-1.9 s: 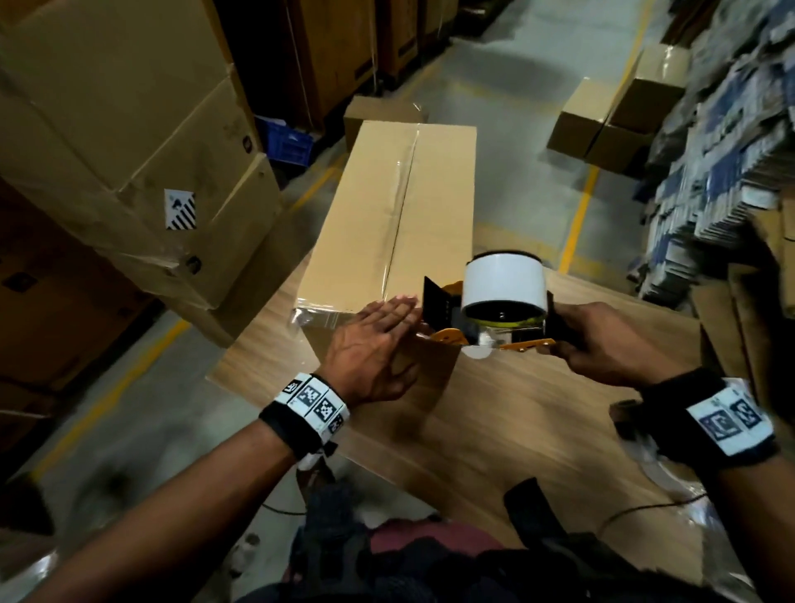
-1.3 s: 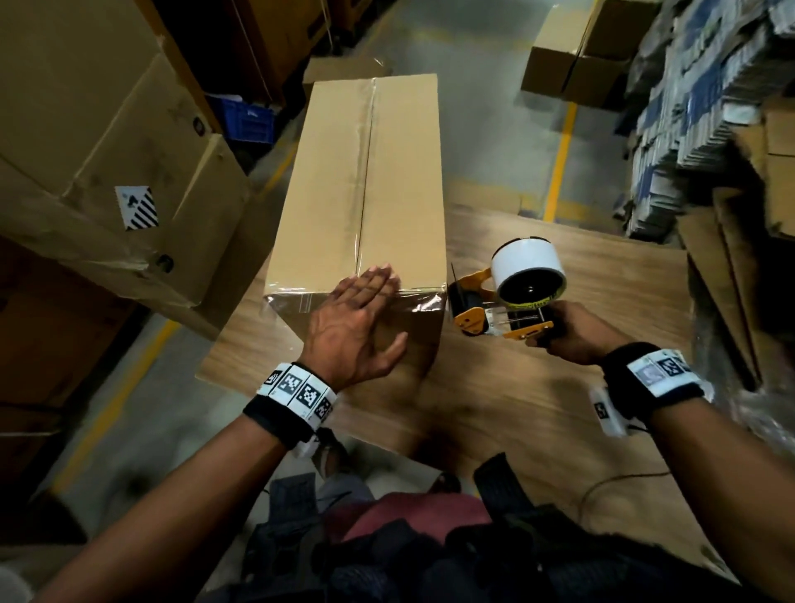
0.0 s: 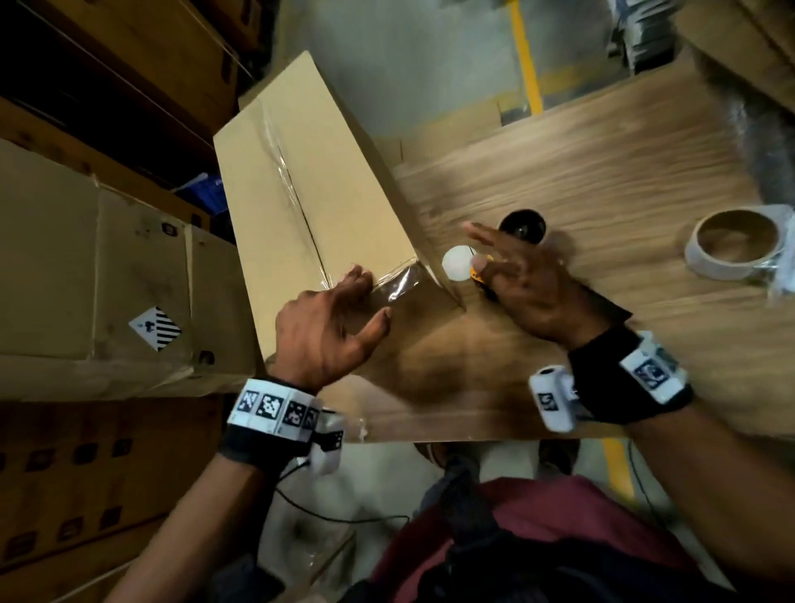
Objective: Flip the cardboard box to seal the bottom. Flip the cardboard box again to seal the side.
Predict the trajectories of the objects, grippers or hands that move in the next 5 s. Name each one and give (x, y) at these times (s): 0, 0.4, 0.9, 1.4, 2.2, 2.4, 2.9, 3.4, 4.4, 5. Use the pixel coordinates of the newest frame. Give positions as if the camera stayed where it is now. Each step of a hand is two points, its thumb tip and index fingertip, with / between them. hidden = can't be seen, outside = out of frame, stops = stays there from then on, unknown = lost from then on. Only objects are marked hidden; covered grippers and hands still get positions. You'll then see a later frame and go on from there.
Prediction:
taped brown cardboard box: (323, 224) (323, 224) (323, 224) (323, 224) (323, 224) (323, 224) (323, 224) (323, 224) (296, 236) (246, 281)
left hand: (390, 311)/(373, 271) (348, 299)/(366, 270) (333, 277)/(363, 256) (331, 281)/(363, 253) (251, 307)/(281, 287) (266, 338)/(280, 290) (274, 342)/(282, 288) (282, 341)/(278, 290) (233, 357)/(245, 322) (226, 354)/(208, 358)
right hand: (477, 262)/(477, 224) (397, 316)/(430, 244) (379, 336)/(398, 273) (404, 237)/(417, 220) (361, 282)/(363, 227) (356, 305)/(358, 225) (296, 334)/(294, 257) (327, 343)/(295, 274) (357, 313)/(325, 269) (278, 251)/(263, 235)

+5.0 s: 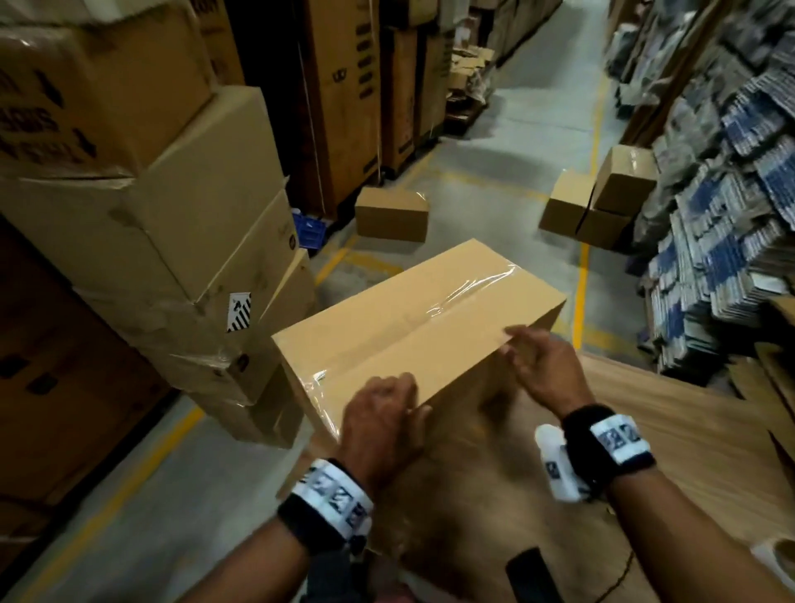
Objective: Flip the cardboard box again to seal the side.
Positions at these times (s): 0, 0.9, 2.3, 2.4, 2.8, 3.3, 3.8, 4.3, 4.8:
taped brown cardboard box: (416, 348) (394, 351) (468, 338) stops
orange and black tape dispenser: (635, 493) (635, 493) (622, 486) (620, 486) (625, 488) (639, 453) (656, 436) (663, 435) (655, 439)
left hand: (417, 408)/(404, 402) (387, 390)/(348, 359) (565, 478)/(563, 458) (574, 497)/(569, 482) (580, 487)/(556, 452) (630, 483)/(573, 432) (635, 475)/(624, 462) (655, 478)/(641, 464) (647, 494)/(654, 498)
right hand: (498, 356)/(494, 337) (450, 398)/(448, 369) (643, 544)/(667, 517) (636, 542)/(652, 533) (656, 555)/(653, 546) (675, 539)/(668, 526) (684, 512)/(671, 501) (693, 516)/(685, 505) (699, 532)/(686, 511)

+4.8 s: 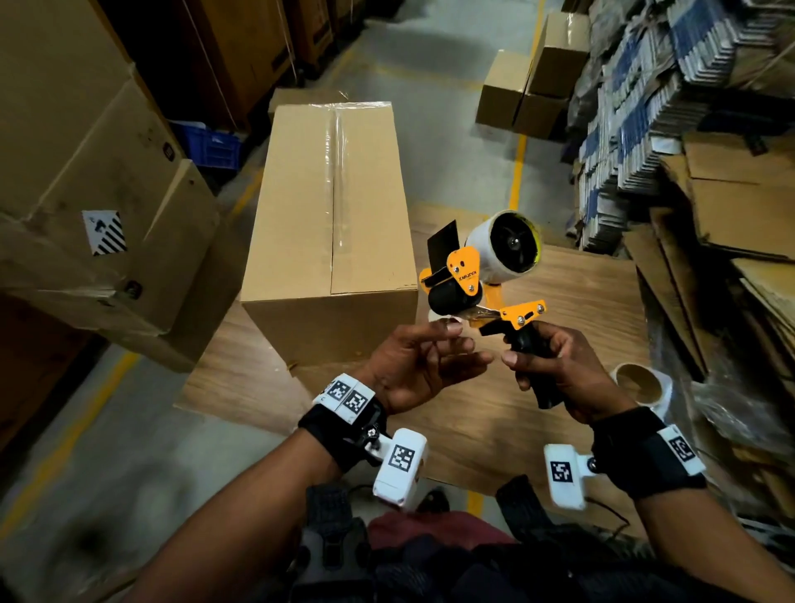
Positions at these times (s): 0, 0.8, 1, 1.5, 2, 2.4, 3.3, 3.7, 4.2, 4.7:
orange and black tape dispenser: (494, 288) (436, 292) (363, 291) (275, 265) (282, 269) (290, 266) (338, 249) (386, 257) (414, 260) (401, 257)
left hand: (461, 331)/(462, 332) (356, 354)/(368, 327) (300, 350)/(296, 319) (211, 305)/(207, 277) (248, 315)/(237, 300) (263, 341)/(261, 331) (230, 345)/(248, 297) (228, 344)/(248, 297) (314, 340)/(297, 273) (364, 337)/(340, 284)
right hand: (504, 355)/(507, 344) (470, 355)/(475, 330) (417, 343)/(418, 311) (347, 303)/(354, 274) (344, 303)/(354, 277) (349, 303)/(356, 276) (393, 288)/(391, 275) (441, 289)/(441, 272) (441, 303)/(442, 290) (440, 298)/(437, 278)

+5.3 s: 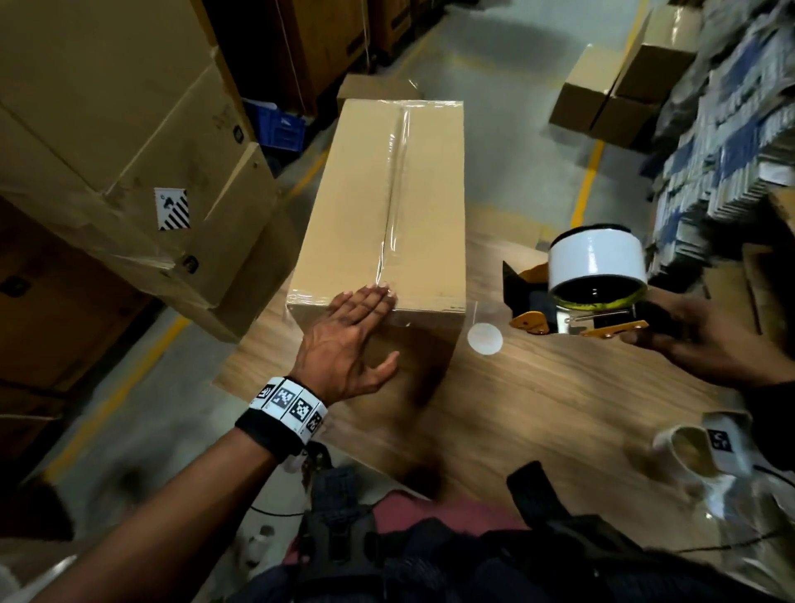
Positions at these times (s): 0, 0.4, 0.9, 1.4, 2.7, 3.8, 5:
orange and black tape dispenser: (586, 295) (534, 320) (561, 365) (549, 371) stops
left hand: (397, 352)/(390, 292) (396, 353)/(391, 292) (401, 352)/(391, 293) (440, 360)/(437, 297) (400, 263)/(418, 247) (330, 250)/(342, 229) (281, 299)/(312, 260)
right hand: (621, 331)/(622, 319) (564, 366)/(555, 341) (609, 411)/(614, 399) (556, 413)/(560, 414) (464, 327)/(471, 305) (425, 331)/(459, 311) (288, 291)/(334, 257)

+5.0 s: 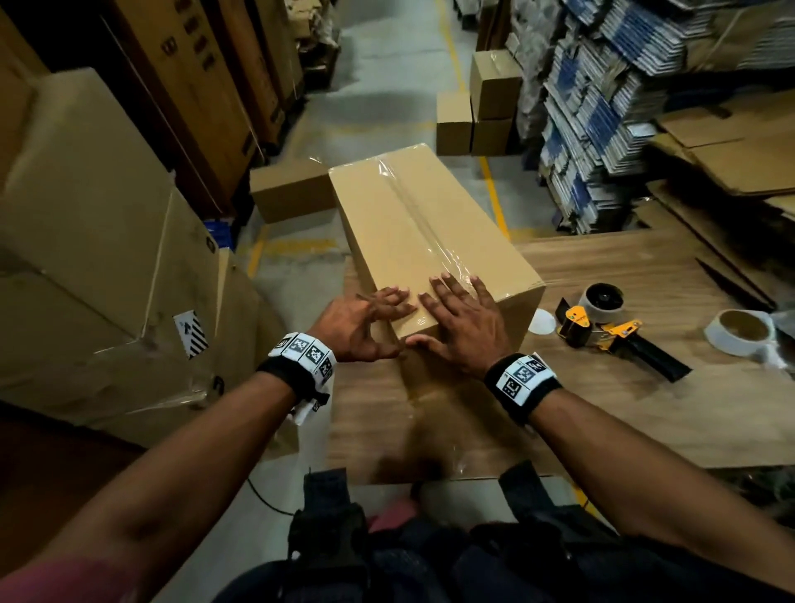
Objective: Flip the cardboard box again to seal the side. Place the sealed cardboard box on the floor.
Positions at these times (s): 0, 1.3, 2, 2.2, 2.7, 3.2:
taped brown cardboard box: (431, 261) (437, 252) outside hidden hidden outside
left hand: (406, 348)/(415, 302) (441, 324)/(383, 269) unknown
right hand: (412, 337)/(425, 295) (505, 253)/(503, 245) outside unknown

